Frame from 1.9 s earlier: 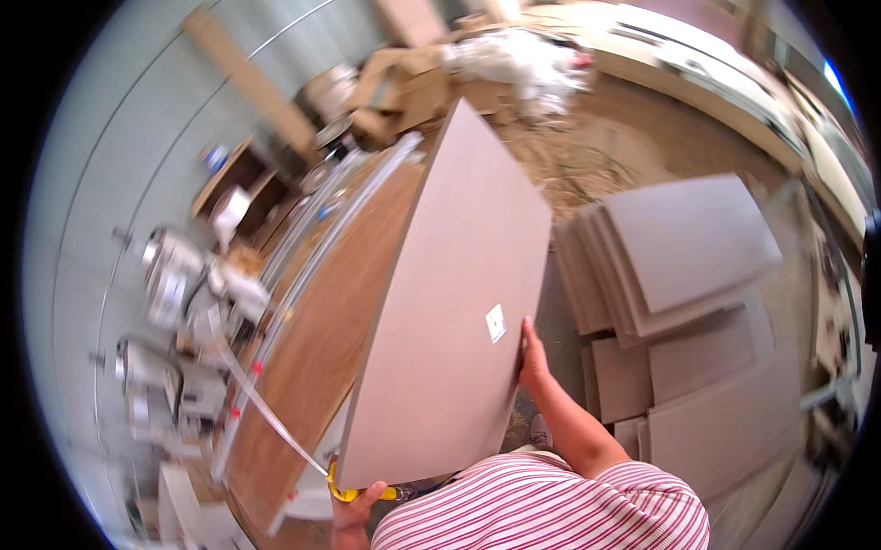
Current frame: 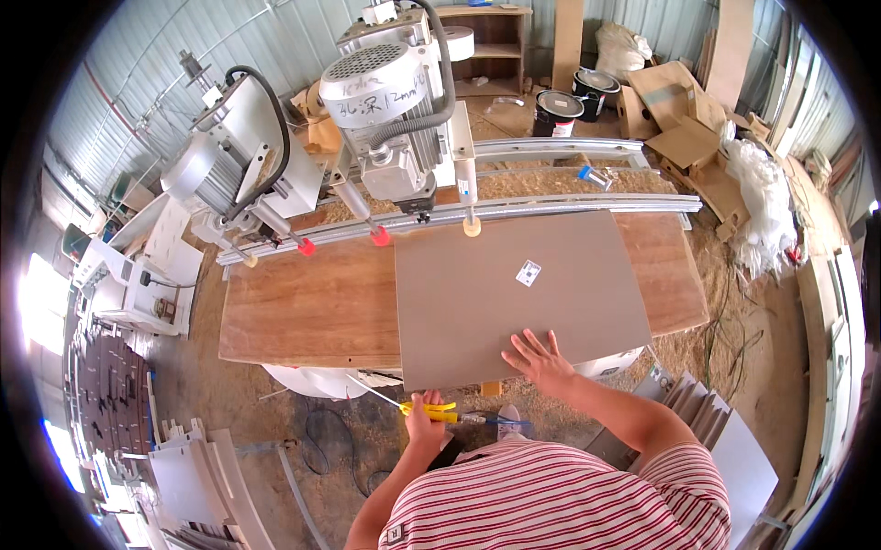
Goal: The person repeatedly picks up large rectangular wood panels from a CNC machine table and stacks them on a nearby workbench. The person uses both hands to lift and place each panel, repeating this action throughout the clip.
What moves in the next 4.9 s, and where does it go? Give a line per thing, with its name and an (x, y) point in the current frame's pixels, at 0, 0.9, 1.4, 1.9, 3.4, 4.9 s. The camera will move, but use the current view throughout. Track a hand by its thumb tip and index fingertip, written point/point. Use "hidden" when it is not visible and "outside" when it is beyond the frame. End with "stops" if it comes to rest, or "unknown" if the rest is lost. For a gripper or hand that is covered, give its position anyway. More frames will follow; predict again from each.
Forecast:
yellow air blow gun with long nozzle: (421, 408) (366, 445) (364, 456) (369, 464) (357, 462) (335, 467)
brown wood panel with white label: (516, 296) (510, 289) (510, 290) (514, 289) (406, 299) (364, 305)
left hand: (412, 396)/(421, 395) (379, 447)/(379, 445) (377, 459)/(376, 455) (380, 466)/(380, 463) (373, 463)/(375, 457) (348, 469)/(349, 472)
right hand: (531, 379)/(504, 354) (524, 370)/(505, 336) (525, 366)/(512, 332) (527, 365)/(525, 330) (470, 375)/(485, 330) (417, 374)/(426, 336)

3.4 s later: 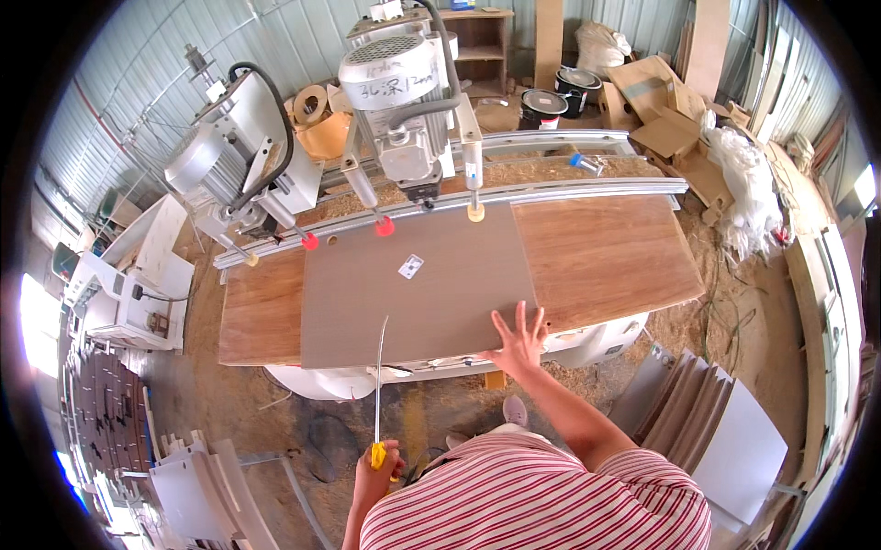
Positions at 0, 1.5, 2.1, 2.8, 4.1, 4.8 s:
yellow air blow gun with long nozzle: (377, 452) (353, 460) (326, 463) (377, 410) outside (279, 547)
brown wood panel with white label: (416, 286) (374, 295) (377, 294) (375, 295) (215, 505) (185, 500)
left hand: (394, 452)/(395, 446) (368, 460)/(369, 464) (351, 465)/(354, 469) (387, 399)/(386, 399) (264, 549)/(264, 546) (272, 539)/(276, 539)
right hand: (484, 357)/(497, 312) (431, 360)/(438, 321) (507, 352)/(511, 352) (484, 339)/(481, 348) (253, 467)/(252, 466) (218, 490)/(227, 492)

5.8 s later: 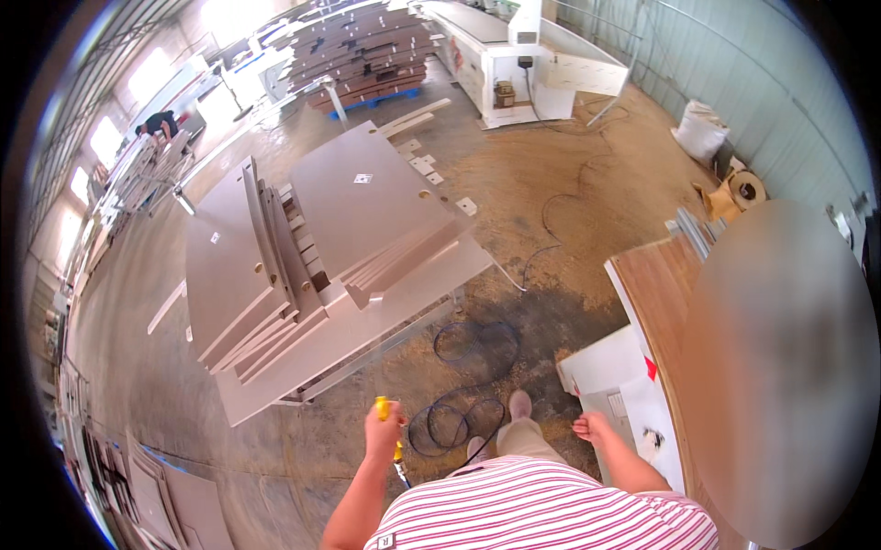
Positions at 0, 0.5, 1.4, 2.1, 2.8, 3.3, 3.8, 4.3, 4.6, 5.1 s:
yellow air blow gun with long nozzle: (383, 410) (578, 483) outside outside outside outside outside hidden hidden outside
left hand: (401, 405)/(403, 408) (580, 498)/(576, 493) outside outside outside outside outside unknown
right hand: (579, 410)/(575, 414) (607, 494)/(598, 494) outside outside outside outside outside outside outside outside

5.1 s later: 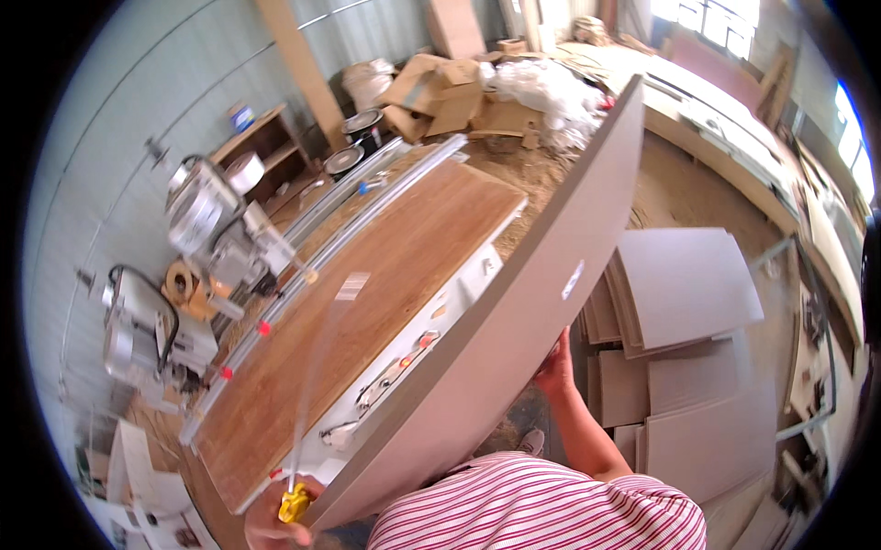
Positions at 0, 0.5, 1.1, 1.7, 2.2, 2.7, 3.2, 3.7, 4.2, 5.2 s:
yellow air blow gun with long nozzle: (293, 503) (259, 439) (403, 506) (388, 433) (368, 444) (346, 464) (348, 468) (369, 481) (340, 518) (359, 461)
long brown wood panel with white label: (509, 337) (291, 272) (384, 350) (389, 294) (385, 284) (385, 285) (385, 285) (383, 284) (401, 290) (327, 345)
left hand: (329, 525)/(324, 493) (267, 428)/(258, 423) (371, 500)/(384, 492) (377, 425)/(377, 427) (359, 430)/(357, 433) (353, 457)/(350, 455) (357, 460)/(354, 459) (379, 474)/(382, 475) (350, 501)/(352, 499) (370, 451)/(371, 447)
right hand: (572, 329)/(540, 324) (460, 244)/(458, 239) (342, 326)/(347, 306) (453, 333)/(419, 327) (442, 314)/(409, 314) (441, 308)/(409, 311) (442, 309)/(408, 311) (433, 317)/(417, 301) (514, 233)/(530, 216) (428, 308)/(439, 307)

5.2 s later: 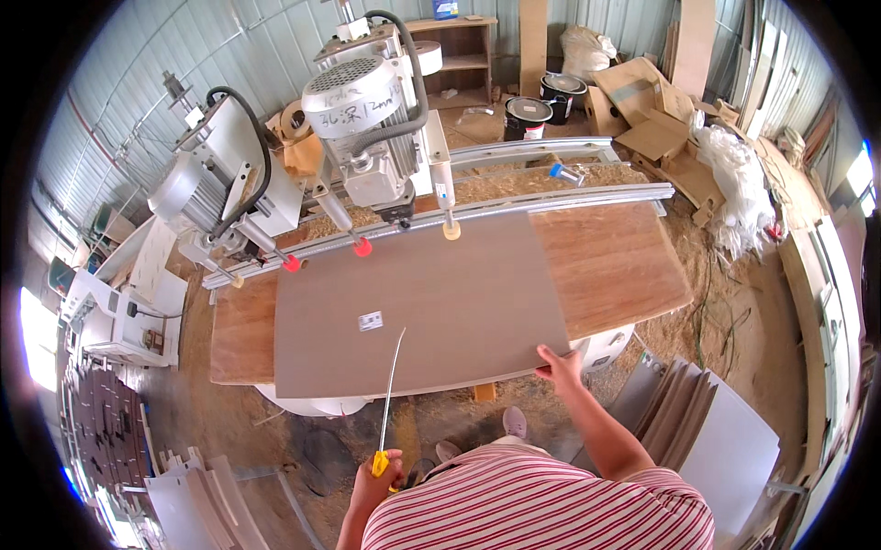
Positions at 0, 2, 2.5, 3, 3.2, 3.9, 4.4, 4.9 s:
yellow air blow gun with long nozzle: (380, 462) (330, 482) (343, 505) (319, 476) (327, 451) (372, 468) outside outside
long brown wood panel with white label: (416, 309) (344, 324) (343, 324) (336, 325) (328, 339) (377, 391) (277, 507) outside
left hand: (399, 462)/(400, 455) (347, 480)/(348, 483) (354, 500)/(358, 499) (330, 467)/(333, 467) (331, 440)/(336, 441) (375, 454)/(377, 456) outside outside
right hand: (542, 347)/(549, 349) (470, 363)/(467, 370) (469, 366)/(468, 372) (456, 361)/(459, 365) (455, 368)/(457, 367) (491, 361)/(493, 355) (377, 406)/(383, 387) (211, 475)/(220, 471)

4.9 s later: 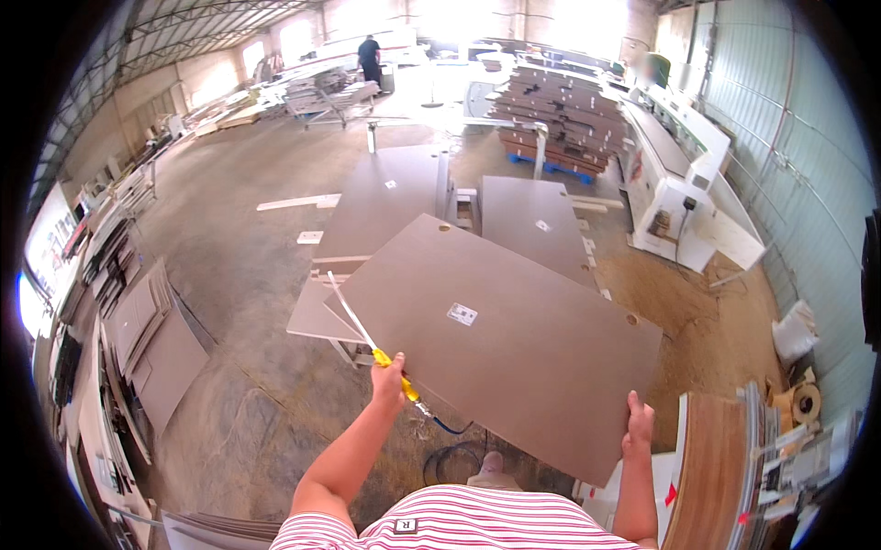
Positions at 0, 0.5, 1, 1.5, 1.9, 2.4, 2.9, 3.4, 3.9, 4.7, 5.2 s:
yellow air blow gun with long nozzle: (385, 362) (370, 327) (334, 257) (367, 289) (458, 326) (605, 525) outside outside outside hidden hidden
long brown wood panel with white label: (489, 337) (435, 246) (388, 205) (388, 205) hidden hidden hidden hidden hidden hidden hidden
left hand: (403, 356)/(397, 358) (389, 319)/(375, 316) (331, 263)/(329, 257) (368, 292)/(369, 282) (452, 326)/(455, 318) (600, 530)/(608, 530) outside outside outside unknown
right hand: (632, 394)/(626, 398) (471, 304)/(466, 307) (385, 272)/(377, 278) (500, 408)/(493, 409) (552, 516)/(546, 514) outside outside outside outside outside unknown

